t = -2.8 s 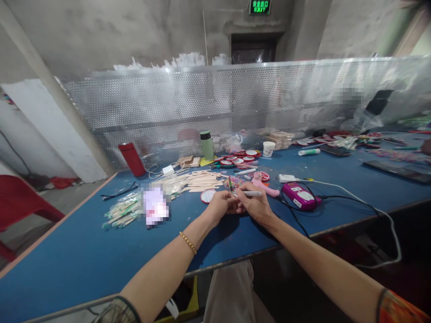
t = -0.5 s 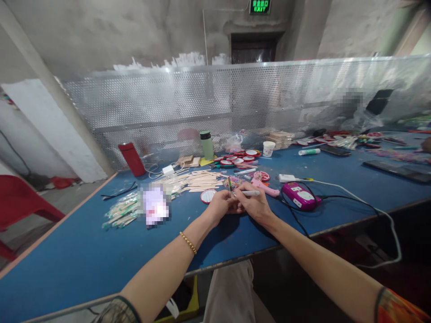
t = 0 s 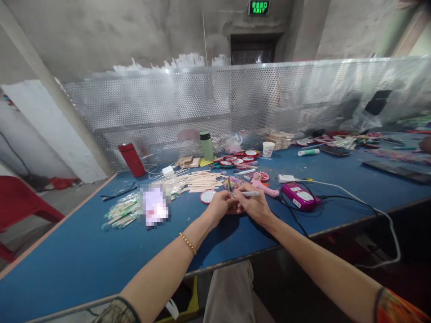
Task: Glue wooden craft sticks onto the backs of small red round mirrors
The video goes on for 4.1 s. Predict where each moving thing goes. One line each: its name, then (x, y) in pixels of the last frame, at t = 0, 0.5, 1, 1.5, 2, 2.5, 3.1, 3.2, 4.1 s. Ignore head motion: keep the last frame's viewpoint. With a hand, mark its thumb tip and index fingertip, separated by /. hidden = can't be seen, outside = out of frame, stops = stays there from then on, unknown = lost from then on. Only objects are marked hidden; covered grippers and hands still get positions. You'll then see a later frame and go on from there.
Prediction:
green-colored wooden craft stick: (230, 186) (233, 188) (228, 205) (224, 200) stops
light gray marker pen: (247, 194) (255, 192) (275, 212) (260, 205) (258, 215) stops
left hand: (244, 196)/(233, 201) (244, 197)/(236, 202) (240, 211)/(236, 211) (240, 206)/(233, 210) (241, 211)/(236, 213) stops
right hand: (234, 190)/(237, 197) (240, 184)/(240, 187) (256, 199)/(252, 200) (245, 194)/(242, 198) (241, 206)/(242, 212) stops

